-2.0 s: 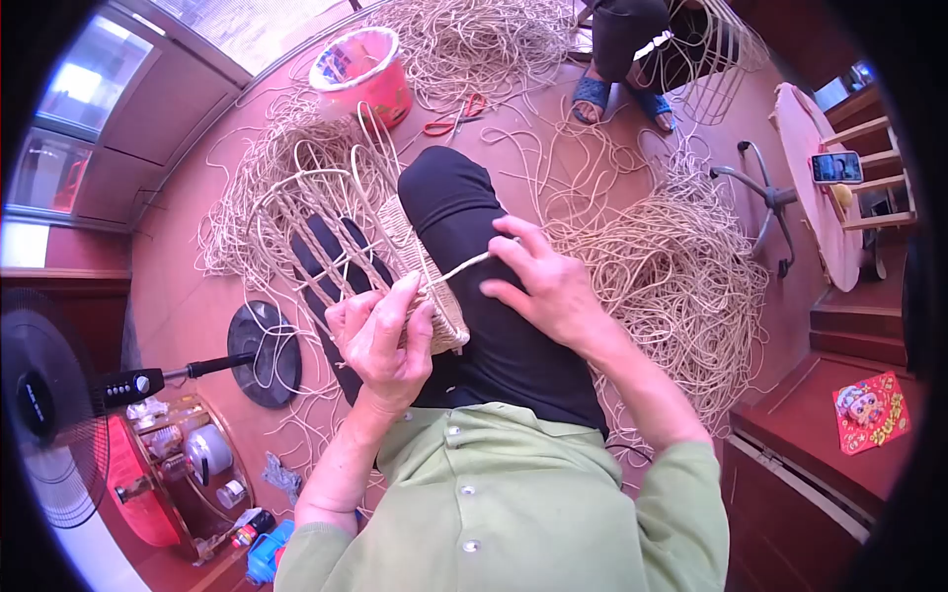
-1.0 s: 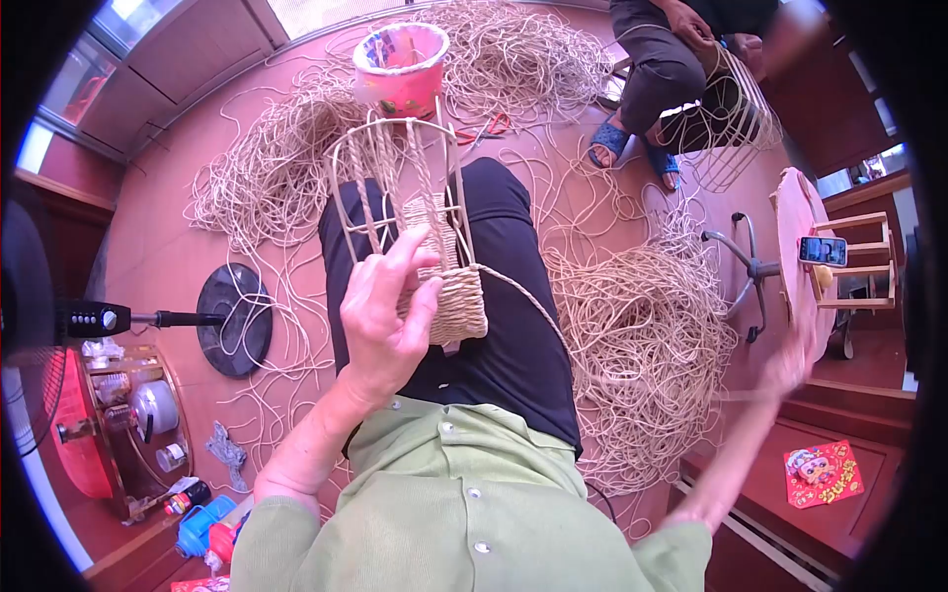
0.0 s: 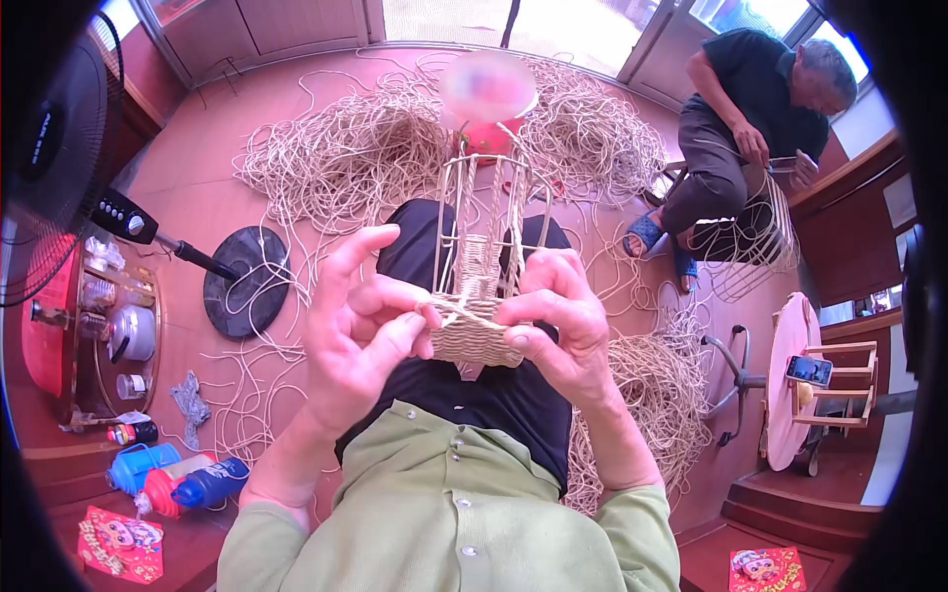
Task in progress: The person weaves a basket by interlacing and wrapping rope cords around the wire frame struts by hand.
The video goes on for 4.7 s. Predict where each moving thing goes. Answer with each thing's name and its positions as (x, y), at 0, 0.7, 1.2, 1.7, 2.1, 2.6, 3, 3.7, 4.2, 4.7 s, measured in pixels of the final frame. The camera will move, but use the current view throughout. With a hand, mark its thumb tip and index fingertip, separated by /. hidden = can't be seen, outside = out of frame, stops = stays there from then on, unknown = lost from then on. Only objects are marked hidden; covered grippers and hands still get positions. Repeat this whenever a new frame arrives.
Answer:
long beige rope cord: (471, 315) (474, 273) (326, 336) (337, 313) (398, 306) (367, 299) (423, 292) (449, 264) (460, 312) (569, 346)
left hand: (412, 325)/(380, 226) (450, 270)/(473, 199) (135, 296)/(132, 268) (268, 335)/(268, 339) (429, 255)/(430, 211) (207, 286)/(210, 259) (401, 300)/(405, 292) (449, 267)/(443, 258) (442, 311)/(438, 290) (418, 259)/(417, 255)
right hand: (500, 337)/(495, 318) (472, 282)/(491, 282) (269, 428)/(269, 425) (518, 328)/(548, 288) (505, 321)/(523, 292) (507, 322)/(531, 290) (468, 331)/(478, 291) (471, 289)/(465, 272) (456, 362)/(448, 356) (768, 414)/(759, 415)

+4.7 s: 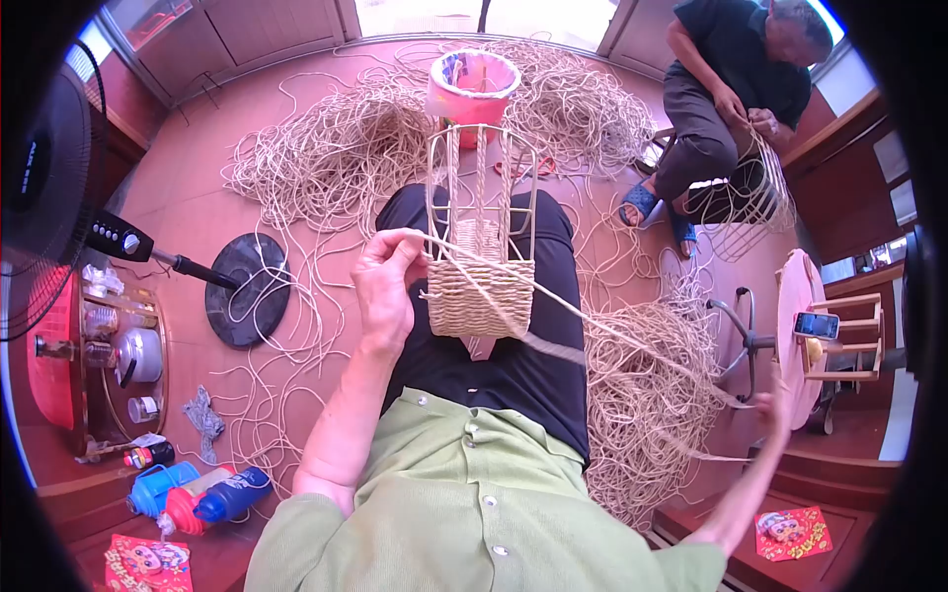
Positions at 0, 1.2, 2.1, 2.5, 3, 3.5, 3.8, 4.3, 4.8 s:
partly woven wire-frame basket: (481, 237) (480, 235) (472, 232) (517, 226) (497, 233) (497, 233) (476, 236) (484, 231) (472, 229)
long beige rope cord: (578, 314) (419, 398) (321, 329) (304, 349) (624, 346) (445, 249) (440, 242) (497, 339) (510, 359)
left hand: (419, 239)/(417, 236) (402, 226)/(441, 261) (139, 405)/(164, 417) (141, 447)/(151, 447) (255, 271)/(252, 255) (375, 263)/(383, 242) (384, 278)/(389, 258) (431, 296)/(439, 307) (446, 240)/(433, 244)
right hand: (781, 370)/(772, 371) (484, 274)/(482, 250) (458, 298)/(452, 280) (522, 240)/(516, 223) (786, 411)/(798, 412) (523, 296)/(530, 283) (468, 281)/(478, 274) (522, 288)/(521, 268) (486, 249)/(489, 242)

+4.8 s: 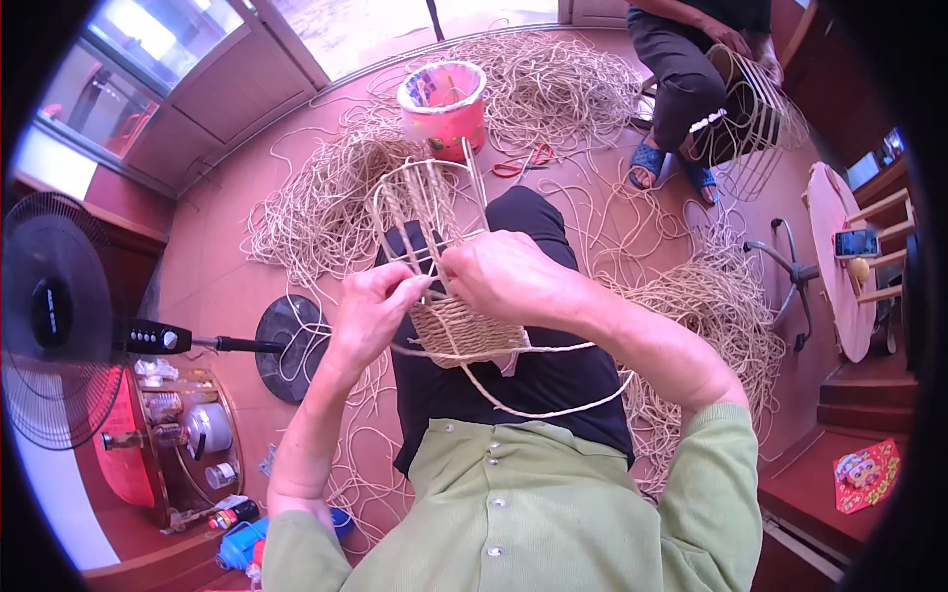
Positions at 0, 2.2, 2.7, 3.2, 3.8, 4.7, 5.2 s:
long beige rope cord: (504, 385) (526, 281) (641, 312) (574, 309) (495, 337) (461, 275) (427, 288)
left hand: (423, 282)/(416, 286) (427, 303)/(433, 300) (434, 331)/(440, 298) (511, 392)/(525, 341) (448, 333)/(450, 321) (373, 302)/(341, 265) (349, 269)/(399, 250)
right hand: (465, 278)/(467, 270) (672, 257)/(669, 235) (785, 293)/(790, 299) (571, 424)/(562, 407) (510, 355)/(517, 344) (477, 290)/(491, 288) (440, 286)/(431, 268)

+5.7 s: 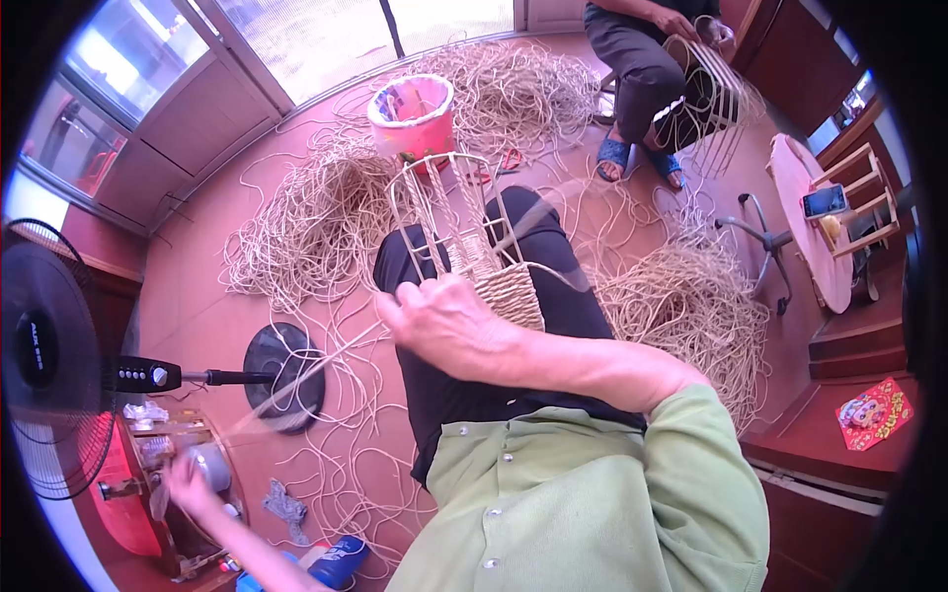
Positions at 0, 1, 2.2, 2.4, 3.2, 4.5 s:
partly woven wire-frame basket: (467, 252) (464, 267) (453, 264) (472, 263) (472, 263) (452, 266)
long beige rope cord: (326, 363) (416, 318) (324, 379) (458, 351) (533, 316) (536, 341)
left hand: (170, 441)/(171, 439) (428, 328)/(417, 302) (145, 414)/(175, 415) (167, 379)/(175, 374) (414, 304)/(419, 304) (435, 274)/(443, 254)
right hand: (388, 343)/(369, 322) (516, 293)/(514, 265) (442, 350)/(412, 302) (645, 268)/(635, 238) (576, 323)/(575, 326) (529, 218)/(484, 265)

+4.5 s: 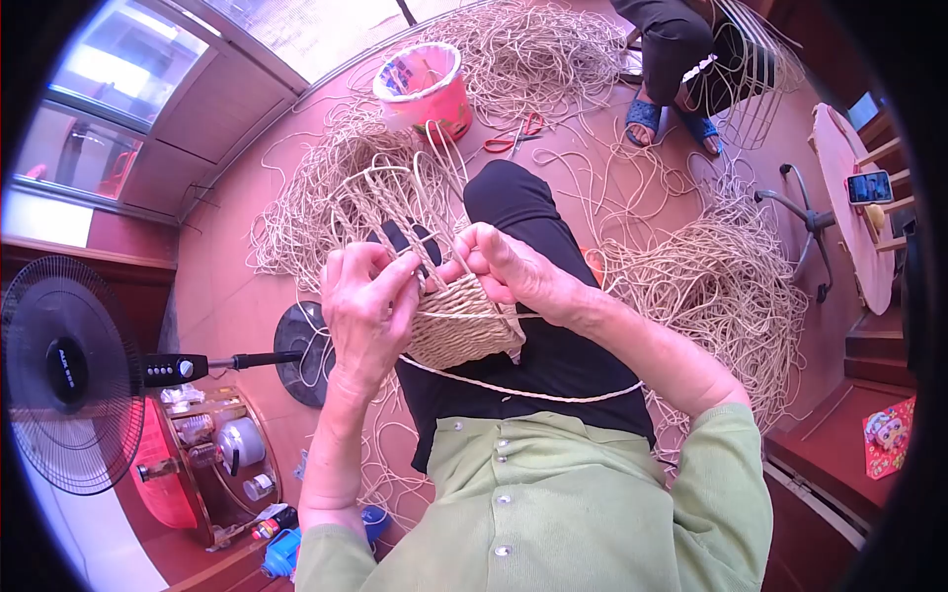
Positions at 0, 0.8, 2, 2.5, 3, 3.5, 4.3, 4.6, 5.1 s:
partly woven wire-frame basket: (430, 266) (445, 253) (437, 265) (430, 267) (418, 262) (434, 259) (447, 255) (449, 257) (443, 253)
long beige rope cord: (511, 355) (504, 334) (586, 247) (517, 234) (493, 193) (479, 262) (552, 263) (525, 268) (535, 176)
left hand: (406, 280)/(410, 260) (451, 272)/(445, 225) (424, 334)/(405, 302) (457, 321)/(449, 292) (454, 280)/(447, 260) (468, 291)/(457, 260) (465, 303)/(474, 245) (486, 289)/(464, 223) (497, 269)/(439, 220)
right hand: (493, 222)/(459, 268) (498, 232)/(486, 249) (658, 220)/(659, 223) (534, 238)/(530, 223) (482, 275)/(480, 260) (466, 251)/(454, 263) (815, 244)/(806, 228) (556, 247)/(539, 216) (538, 245)/(525, 222)

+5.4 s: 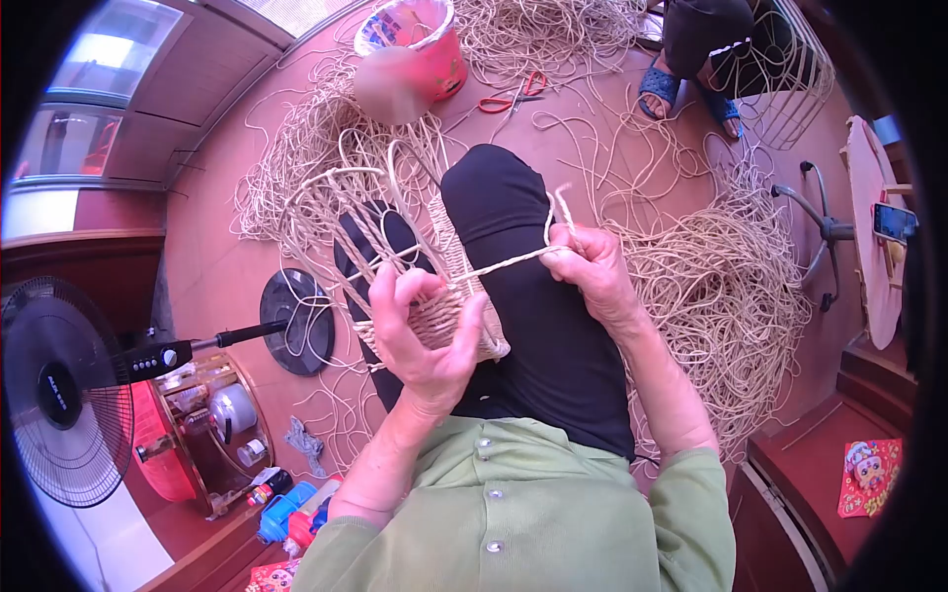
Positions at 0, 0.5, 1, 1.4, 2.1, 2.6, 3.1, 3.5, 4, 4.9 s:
partly woven wire-frame basket: (400, 266) (401, 280) (409, 287) (387, 285) (381, 304) (387, 293) (407, 297) (421, 267) (366, 308) (386, 291)
long beige rope cord: (518, 259) (545, 283) (492, 246) (470, 271) (414, 328) (372, 304) (508, 312) (315, 348) (304, 360) (345, 317)
left hand: (483, 296)/(393, 261) (481, 303)/(429, 269) (443, 352)/(395, 304) (417, 308)/(377, 231) (393, 313)/(330, 241) (341, 313)/(320, 264) (309, 310)/(321, 254) (189, 396)/(195, 402) (277, 377)/(279, 368) (329, 300)/(350, 301)
right hand: (544, 255)/(556, 274) (577, 302)/(594, 316) (492, 302)/(487, 283) (473, 338)/(444, 320) (439, 333)/(413, 323) (401, 312)/(416, 322) (387, 331)/(362, 315) (340, 373)/(321, 347) (425, 376)/(422, 370) (452, 321)/(423, 302)

